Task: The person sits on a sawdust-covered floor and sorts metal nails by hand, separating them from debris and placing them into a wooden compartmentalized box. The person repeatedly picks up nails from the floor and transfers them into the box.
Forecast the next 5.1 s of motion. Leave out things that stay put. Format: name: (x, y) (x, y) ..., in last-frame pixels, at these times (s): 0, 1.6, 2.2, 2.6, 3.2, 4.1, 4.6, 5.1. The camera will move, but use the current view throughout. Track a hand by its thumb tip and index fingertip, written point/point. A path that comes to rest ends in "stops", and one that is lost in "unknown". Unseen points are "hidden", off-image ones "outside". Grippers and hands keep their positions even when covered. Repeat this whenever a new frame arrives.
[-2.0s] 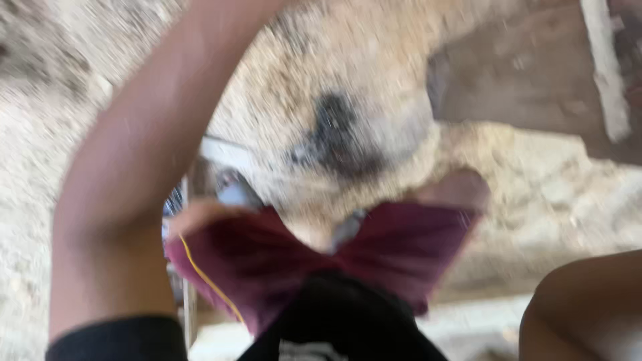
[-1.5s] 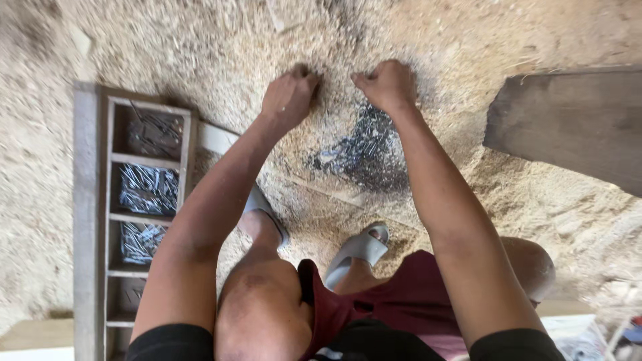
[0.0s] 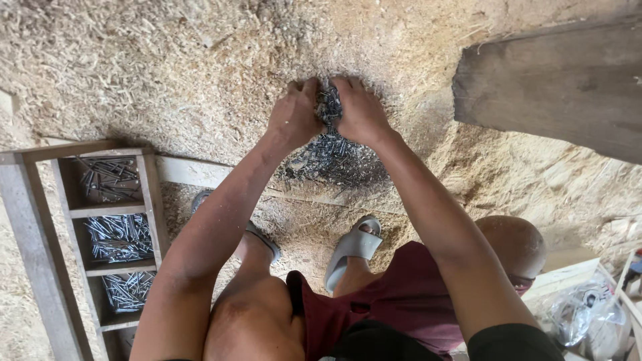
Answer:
small bunch of metal nails: hidden hidden hidden (346, 57) (367, 27) (374, 62) (340, 23) (353, 19)
clump of wood shavings: hidden hidden (273, 32) (265, 45) outside hidden hidden hidden
left hand: (317, 129)/(318, 87) outside (284, 48)/(291, 37) (273, 53)/(272, 45) outside outside (320, 27)/(327, 3) outside
right hand: (343, 124)/(339, 80) (576, 152)/(562, 130) (336, 61)/(349, 53) (340, 65)/(348, 60) (367, 27)/(355, 15) (377, 54)/(372, 39) (343, 26)/(340, 20) (350, 16)/(346, 14)

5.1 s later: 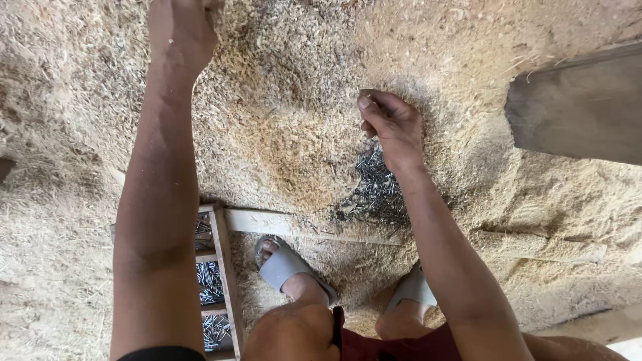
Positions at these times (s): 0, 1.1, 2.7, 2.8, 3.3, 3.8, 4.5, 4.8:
small bunch of metal nails: (367, 102) (332, 143) (346, 184) (344, 182) (345, 169) (346, 175) (295, 147) (281, 156)
left hand: outside/(204, 12) (320, 159)/(319, 152) unknown
right hand: (364, 100)/(361, 98) (329, 144)/(326, 142) (345, 182)/(335, 181) (344, 183)/(333, 182) (348, 175)/(336, 176) (350, 180)/(340, 179) (283, 150)/(283, 144) (276, 159)/(276, 153)

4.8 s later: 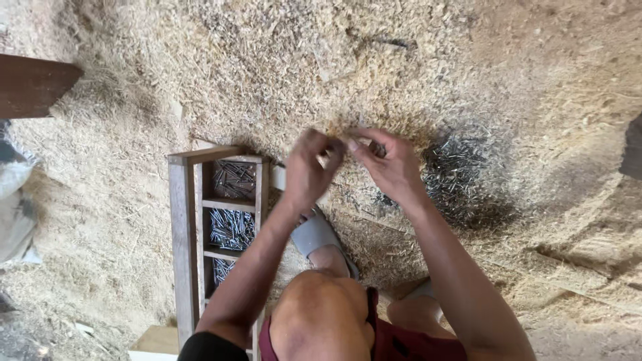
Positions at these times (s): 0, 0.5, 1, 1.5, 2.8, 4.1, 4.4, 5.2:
small bunch of metal nails: (359, 143) (403, 148) (417, 154) (414, 156) (425, 154) (403, 170) (429, 170) (346, 183)
metal nail: hidden hidden hidden hidden (336, 112) (375, 169) (376, 166) (331, 196)
left hand: (342, 143)/(340, 139) (308, 130)/(310, 118) (342, 137)/(335, 110) (339, 133)/(342, 129) (338, 121)/(333, 110) (377, 178)/(382, 170) (374, 171)/(377, 167) (328, 202)/(340, 197)
right hand: (355, 146)/(354, 140) (399, 143)/(396, 142) (418, 150)/(412, 151) (413, 155)/(410, 152) (416, 152)/(417, 155) (398, 170)/(399, 170) (423, 169)/(422, 163) (348, 180)/(348, 181)

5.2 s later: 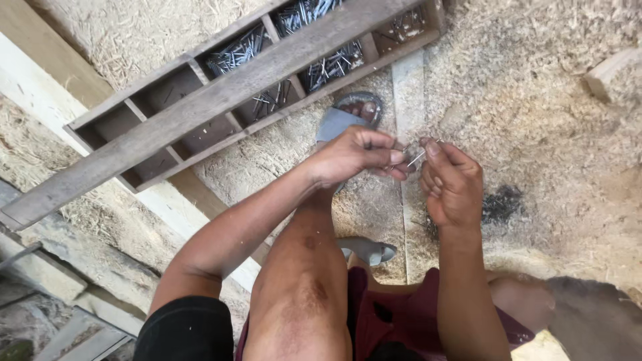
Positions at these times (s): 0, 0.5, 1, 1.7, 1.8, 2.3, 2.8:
small bunch of metal nails: (425, 151) (320, 154) (307, 148) (319, 157) (316, 153) (351, 139) (431, 149)
metal nail: (403, 153) (307, 160) hidden hidden hidden hidden hidden
left hand: (400, 159)/(407, 159) (302, 164)/(314, 159) (168, 152)/(178, 148) (183, 124)/(183, 124) (218, 140)/(221, 133) (283, 127)/(278, 114) outside
right hand: (433, 152)/(426, 150) (320, 158)/(319, 149) (300, 150)/(300, 148) (312, 156)/(312, 150) (312, 153)/(310, 148) (352, 134)/(343, 137) (433, 149)/(416, 157)

